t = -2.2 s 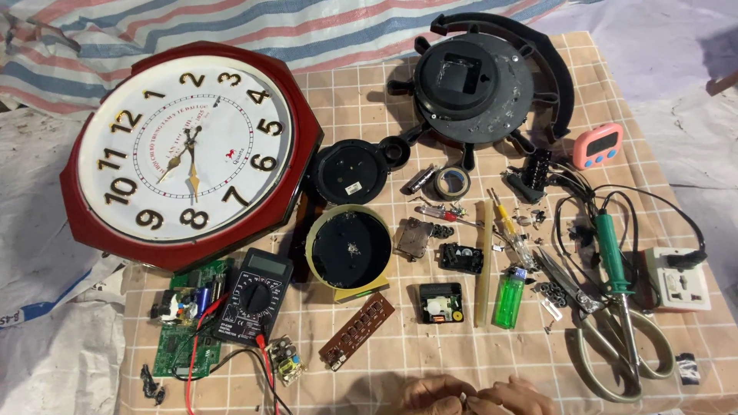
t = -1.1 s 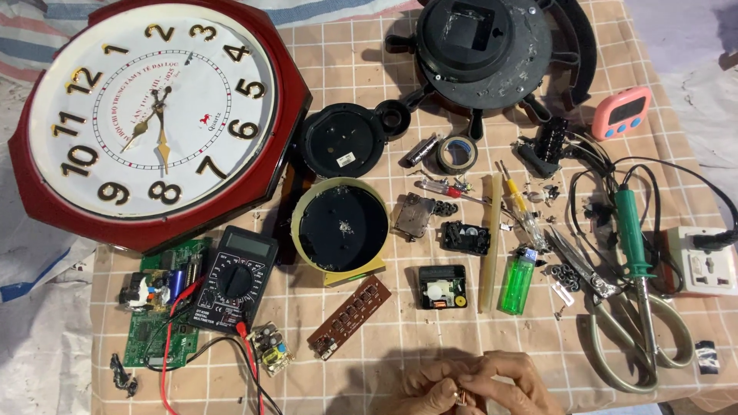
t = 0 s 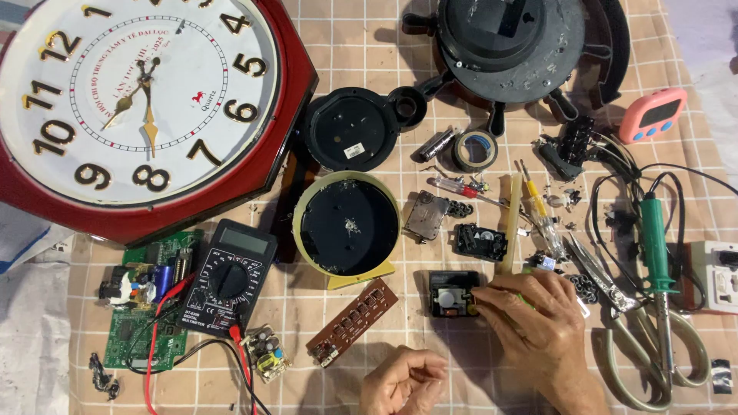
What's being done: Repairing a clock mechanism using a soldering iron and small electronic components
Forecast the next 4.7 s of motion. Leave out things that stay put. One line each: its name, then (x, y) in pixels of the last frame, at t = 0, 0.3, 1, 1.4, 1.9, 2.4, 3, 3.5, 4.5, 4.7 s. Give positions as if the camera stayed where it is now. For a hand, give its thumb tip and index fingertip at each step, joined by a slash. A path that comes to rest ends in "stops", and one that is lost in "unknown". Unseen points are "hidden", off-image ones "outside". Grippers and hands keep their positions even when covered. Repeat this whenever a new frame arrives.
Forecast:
left hand: (440, 388)/(443, 364) (440, 378)/(443, 359) (452, 320)/(445, 263) (452, 323)/(448, 263) (458, 333)/(451, 268) (447, 325)/(450, 269) (442, 324)/(449, 271) (440, 323)/(447, 272) (466, 334)/(448, 257) (454, 347)/(428, 277)
right hand: (478, 304)/(479, 290) (476, 298)/(476, 290) (479, 301)/(477, 292) (512, 310)/(508, 297) (499, 326)/(505, 306) (478, 313)/(479, 295) (483, 310)/(478, 298) (481, 308)/(476, 300) (551, 358)/(560, 344) (552, 361)/(559, 349)

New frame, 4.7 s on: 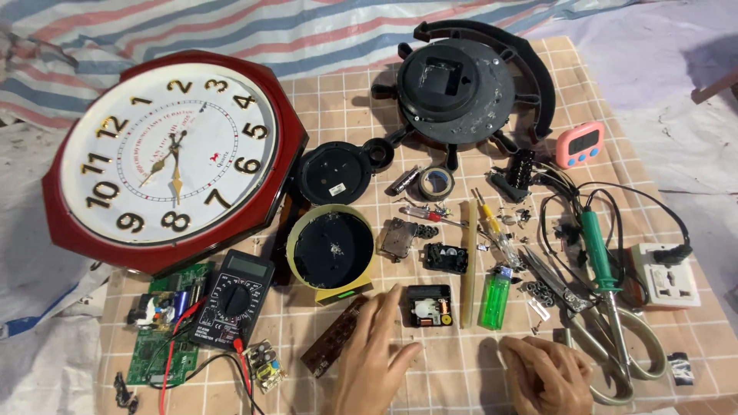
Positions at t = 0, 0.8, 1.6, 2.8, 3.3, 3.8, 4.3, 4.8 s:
left hand: (419, 347)/(392, 286) (325, 396)/(327, 376) (319, 407)/(324, 390) (329, 384)/(334, 367) (316, 394)/(323, 372) (320, 393)/(327, 379) (164, 379)/(156, 364) (264, 379)/(272, 368)
right hand: (503, 352)/(507, 340) (504, 368)/(507, 350) (502, 373)/(503, 359) (507, 359)/(503, 341) (507, 356)/(502, 338) (504, 359)/(503, 346) (540, 398)/(527, 348) (525, 343)/(515, 334)

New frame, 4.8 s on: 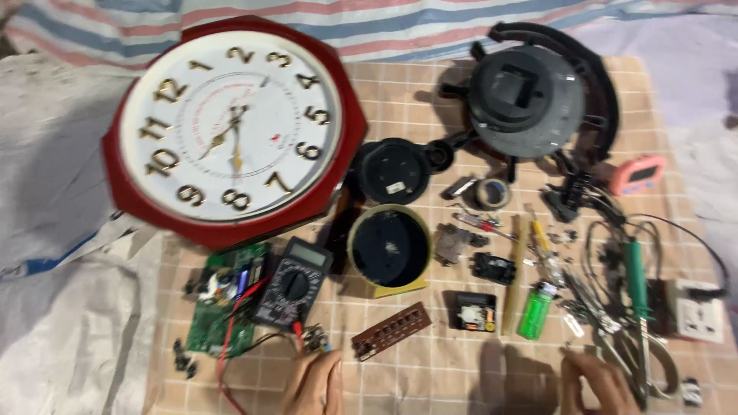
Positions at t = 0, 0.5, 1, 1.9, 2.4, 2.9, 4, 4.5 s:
green-handled soldering iron: (640, 302) (634, 303) (661, 311) (610, 327) (610, 325) (611, 326) stops
left hand: (336, 362)/(341, 353) (385, 371)/(390, 367) (420, 372)/(419, 368) (418, 369)/(425, 359) (419, 364)/(424, 358) (448, 350)/(450, 353) (493, 339)/(498, 315) (492, 334)/(497, 315)
right hand: (570, 358)/(563, 349) (632, 338)/(648, 333) (613, 333)/(616, 325) (549, 322)/(560, 313) stops

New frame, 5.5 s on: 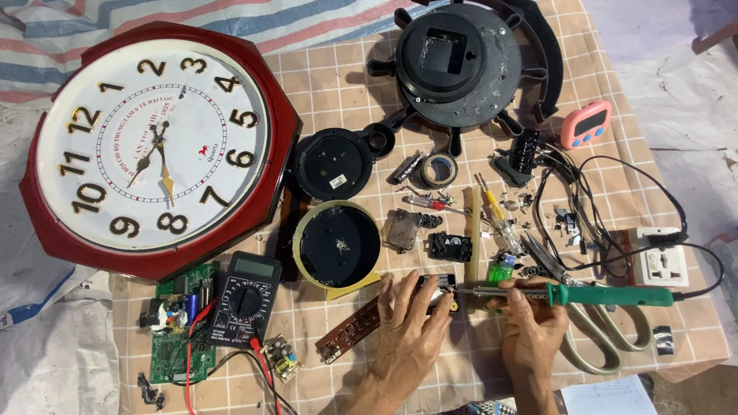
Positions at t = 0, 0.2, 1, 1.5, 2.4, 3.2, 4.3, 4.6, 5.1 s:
left hand: (450, 317)/(450, 296) (452, 319)/(449, 296) (444, 313)/(449, 297) (441, 315)/(449, 298) (447, 314)/(449, 297) (453, 301)/(453, 297) stops

